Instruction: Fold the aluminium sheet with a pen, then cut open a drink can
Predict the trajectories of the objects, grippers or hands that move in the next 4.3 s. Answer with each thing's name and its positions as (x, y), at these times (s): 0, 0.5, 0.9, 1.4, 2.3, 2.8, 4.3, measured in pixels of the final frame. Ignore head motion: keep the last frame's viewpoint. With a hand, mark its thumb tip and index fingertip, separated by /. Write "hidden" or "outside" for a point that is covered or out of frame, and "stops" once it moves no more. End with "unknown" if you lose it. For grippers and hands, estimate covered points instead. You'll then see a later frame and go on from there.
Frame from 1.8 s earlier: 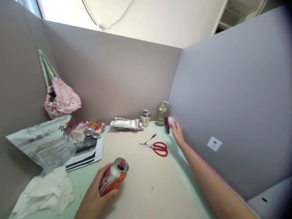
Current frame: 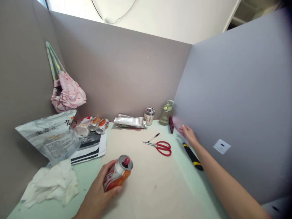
orange and white drink can: (118, 173) (115, 171) (120, 177) (122, 174) (124, 176) (126, 179) (128, 179)
black and yellow utility knife: (193, 157) (196, 158) (200, 164) (148, 195) (145, 194) (147, 197) (142, 188)
left hand: (120, 182)/(116, 161) (117, 177)/(112, 159) (120, 185)/(122, 172) (125, 179)/(124, 163) (125, 186)/(127, 161) (126, 190)/(129, 163) (126, 186)/(131, 164)
right hand: (178, 128)/(178, 126) (185, 151)/(187, 145) (185, 153)/(182, 146) (147, 196)/(139, 174) (146, 193)/(139, 179) (150, 196)/(144, 190) (151, 193)/(146, 191)

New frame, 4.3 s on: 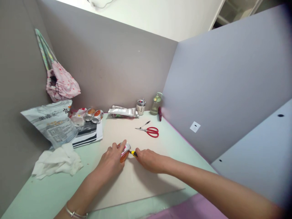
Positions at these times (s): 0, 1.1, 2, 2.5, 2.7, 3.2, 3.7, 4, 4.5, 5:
orange and white drink can: (124, 153) (121, 152) (111, 148) (108, 148) (107, 149) (108, 145) (112, 147) (116, 150) (117, 146) (114, 144)
black and yellow utility knife: (135, 154) (132, 153) (144, 144) (168, 134) (177, 141) stops
red-handled scissors: (149, 131) (149, 131) (149, 131) (149, 131) (149, 131) (148, 131) (149, 132) (148, 132) (143, 140) (137, 154)
left hand: (123, 157)/(126, 143) (118, 159)/(123, 140) (114, 150)/(112, 135) (113, 146)/(110, 134) (111, 145)/(108, 134) (110, 148)/(107, 136) (113, 152)/(110, 140) (119, 156)/(115, 139) (122, 151)/(117, 136) (117, 147)/(113, 137)
right hand: (142, 160)/(138, 159) (138, 160)/(133, 158) (145, 148)/(145, 149) (169, 134)/(168, 133) (154, 131)/(153, 130) (151, 132)/(149, 130) (153, 134)/(149, 130) (150, 133)/(148, 132) (141, 147)/(138, 133) (141, 157)/(130, 158)

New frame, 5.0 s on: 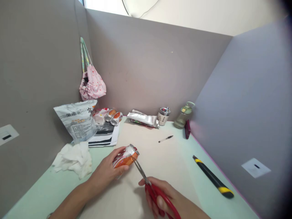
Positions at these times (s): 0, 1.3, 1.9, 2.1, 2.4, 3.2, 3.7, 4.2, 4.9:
orange and white drink can: (125, 158) (129, 162) (128, 164) (127, 164) (127, 164) (126, 167) (127, 169) (131, 159) (132, 160)
red-handled scissors: (151, 187) (155, 188) (153, 189) (152, 190) (150, 189) (152, 189) (150, 189) (155, 181) (155, 183)
left hand: (128, 164)/(126, 148) (131, 173)/(133, 157) (130, 176)/(134, 156) (128, 176)/(132, 153) (128, 175)/(131, 154) (129, 176)/(129, 155) (130, 182)/(132, 158) (126, 157)/(129, 150) (133, 166)/(132, 153)
right hand: (157, 199)/(141, 186) (161, 191)/(145, 191) (157, 192)/(144, 191) (151, 196)/(140, 192) (149, 193)/(141, 193) (150, 194)/(145, 194) (146, 194)/(144, 196) (149, 183)/(146, 185) (149, 186)/(150, 185)

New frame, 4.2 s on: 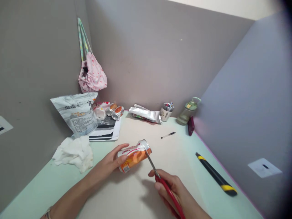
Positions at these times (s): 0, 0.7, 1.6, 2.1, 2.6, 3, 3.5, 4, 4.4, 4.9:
left hand: (129, 153)/(132, 146) (137, 164)/(135, 149) (136, 163)/(129, 145) (137, 167)/(130, 147) (133, 156)/(128, 143) (137, 165)/(132, 147) (137, 162)/(130, 147) (137, 163)/(130, 147) (137, 166)/(130, 148) (133, 163)/(128, 145)
right hand: (153, 182)/(149, 182) (154, 185)/(153, 182) (154, 182)/(148, 183) (153, 179)/(149, 184) (153, 179)/(149, 179) (160, 175)/(154, 179) (154, 176)/(151, 183) (157, 174)/(156, 180) (156, 177)/(159, 185) (158, 176)/(158, 191)

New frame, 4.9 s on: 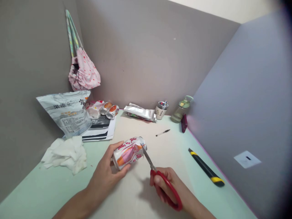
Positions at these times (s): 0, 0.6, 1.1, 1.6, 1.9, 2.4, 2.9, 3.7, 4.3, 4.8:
orange and white drink can: (129, 153) (130, 156) (131, 156) (129, 152) (124, 161) (125, 168) (122, 159) (123, 163) (126, 164) (124, 157)
red-handled scissors: (156, 174) (158, 176) (155, 174) (155, 175) (152, 181) (153, 183) (153, 182) (150, 184) (151, 183) (152, 182)
left hand: (128, 162)/(123, 144) (129, 165)/(126, 147) (130, 167)/(128, 149) (127, 157)/(128, 146) (125, 177)/(129, 161) (125, 194)/(129, 178) (121, 173)/(125, 146) (127, 176)/(129, 151) (134, 179)/(132, 160) (129, 167)/(127, 148)
right hand: (153, 174)/(153, 188) (156, 173)/(154, 193) (153, 170)/(149, 188) (143, 181)/(156, 184) (142, 190)/(158, 188) (141, 198)/(158, 191) (147, 191)/(162, 192) (144, 199)/(156, 194) (143, 197)/(158, 193) (145, 193)/(158, 192)

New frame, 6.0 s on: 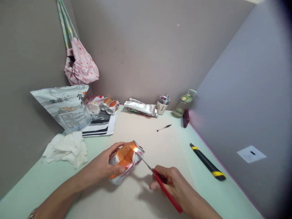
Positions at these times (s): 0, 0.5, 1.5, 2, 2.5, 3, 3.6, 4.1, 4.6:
orange and white drink can: (126, 161) (128, 165) (129, 162) (129, 161) (128, 163) (128, 161) (133, 167) (129, 169) (134, 172)
red-handled scissors: (156, 174) (154, 175) (153, 174) (153, 172) (153, 175) (151, 173) (152, 173) (155, 173) (157, 155)
left hand: (128, 169)/(129, 145) (132, 178)/(136, 160) (131, 177)/(133, 158) (135, 167)/(133, 157) (135, 169)/(133, 160) (134, 169)/(132, 160) (138, 176)/(136, 168) (136, 176)/(135, 162) (125, 181)/(132, 159)
right hand: (148, 182)/(164, 186) (155, 184)/(158, 183) (148, 182)/(159, 183) (153, 180)/(155, 180) (147, 181)/(158, 187) (148, 181)/(156, 182) (148, 183)/(156, 183) (147, 178)/(159, 183) (160, 159)/(158, 157)

